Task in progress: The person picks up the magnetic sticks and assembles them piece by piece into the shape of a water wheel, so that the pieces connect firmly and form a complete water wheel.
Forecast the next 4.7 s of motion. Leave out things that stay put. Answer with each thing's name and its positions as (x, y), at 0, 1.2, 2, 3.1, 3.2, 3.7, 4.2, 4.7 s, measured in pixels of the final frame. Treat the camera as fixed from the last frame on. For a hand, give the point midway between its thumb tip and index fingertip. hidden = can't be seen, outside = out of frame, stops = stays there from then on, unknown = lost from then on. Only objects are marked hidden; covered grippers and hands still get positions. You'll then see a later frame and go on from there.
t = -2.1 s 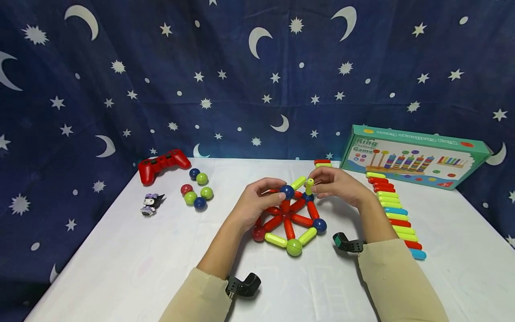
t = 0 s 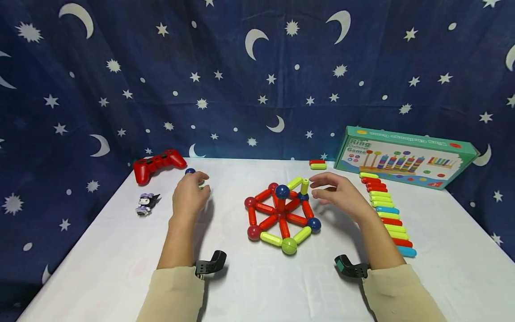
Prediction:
green magnetic ball: hidden (274, 167) (310, 171) (293, 168) stops
left hand: (207, 182) (275, 165) (315, 170) (272, 180) (270, 185) (262, 195) (261, 189) (261, 190)
right hand: (313, 187) (306, 193) (306, 194) (308, 196) (311, 200) (313, 217) (312, 197) (321, 168)

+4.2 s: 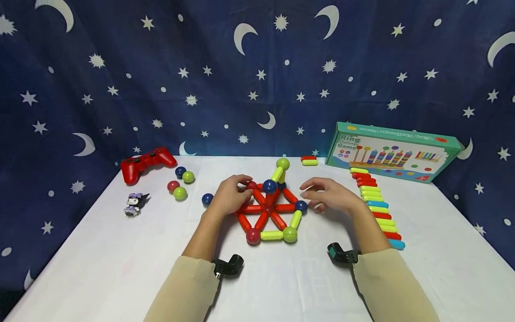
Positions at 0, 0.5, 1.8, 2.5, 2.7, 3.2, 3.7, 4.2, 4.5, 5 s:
yellow-green magnetic stick: (310, 163) (310, 163) (306, 165) (296, 182) (290, 185) stops
right hand: (304, 193) (313, 164) (312, 166) (305, 180) (299, 185) (298, 180) (313, 160) (311, 160) (311, 164) (314, 168)

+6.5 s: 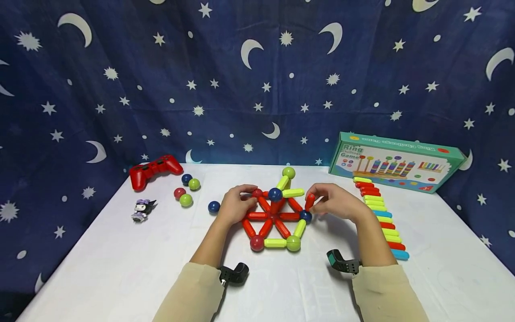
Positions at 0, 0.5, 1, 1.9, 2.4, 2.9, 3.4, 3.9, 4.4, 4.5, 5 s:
dark blue magnetic ball: (214, 207) (214, 207) (215, 208) (307, 181) (311, 193) (290, 166) stops
red magnetic stick: (310, 201) (308, 205) (308, 204) (308, 204) (308, 206) (308, 207) (289, 179) stops
left hand: (258, 194) (253, 189) (220, 203) (312, 182) (318, 196) (299, 171) (262, 192) (252, 197) stops
right hand: (311, 206) (309, 209) (309, 209) (308, 211) (309, 211) (309, 213) (310, 216) (311, 212) (309, 210) (310, 206) (324, 199)

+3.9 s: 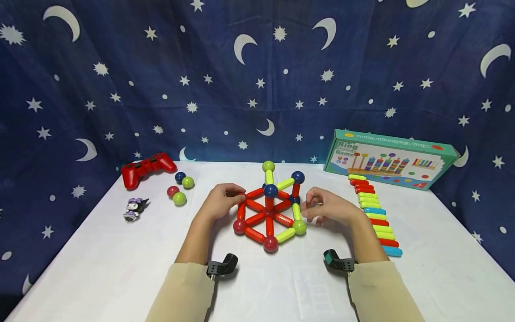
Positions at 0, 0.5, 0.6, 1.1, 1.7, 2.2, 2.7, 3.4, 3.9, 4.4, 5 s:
light blue magnetic stick: (392, 251) (392, 251) (392, 251) (392, 251) (392, 251) (388, 251) (385, 257) (333, 210) (294, 184) stops
right hand: (306, 210) (304, 208) (304, 204) (319, 197) (389, 226) (395, 249) (387, 259) (333, 213) (295, 187) (297, 184) (357, 217)

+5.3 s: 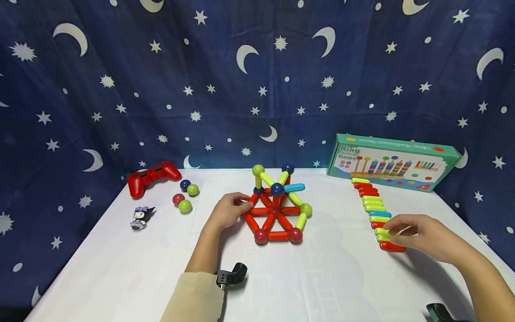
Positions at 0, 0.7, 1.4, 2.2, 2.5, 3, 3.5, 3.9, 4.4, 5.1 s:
red magnetic stick: (392, 247) (392, 255) (349, 226) (307, 198) stops
red magnetic ball: (179, 199) (179, 199) (179, 199) (179, 199) (179, 199) (179, 199) (179, 197) (178, 188) (240, 158) (310, 183)
left hand: (253, 203) (253, 203) (253, 203) (253, 203) (251, 202) (181, 177) (181, 194) (181, 184) (242, 155) (319, 181)
right hand: (390, 236) (393, 259) (350, 232) (307, 203) stops

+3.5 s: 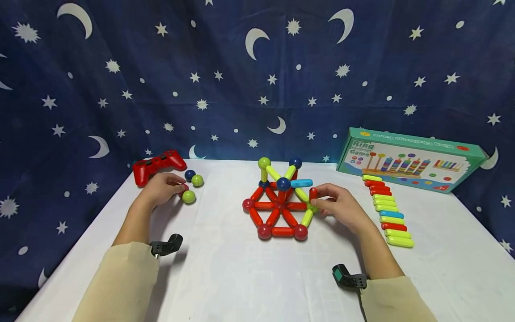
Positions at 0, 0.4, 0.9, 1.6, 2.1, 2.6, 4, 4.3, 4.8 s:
red magnetic stick: (313, 194) (314, 194) (315, 195) (315, 194) (317, 195) (304, 175) stops
red magnetic ball: (183, 189) (182, 179) (245, 151) (319, 180) (319, 185) (305, 162) stops
left hand: (185, 185) (185, 175) (247, 148) (328, 178) (327, 184) (268, 154) (259, 191) (263, 195) (264, 195)
right hand: (313, 198) (313, 198) (314, 199) (315, 198) (316, 198) (322, 201) (314, 207) (321, 201) (369, 197)

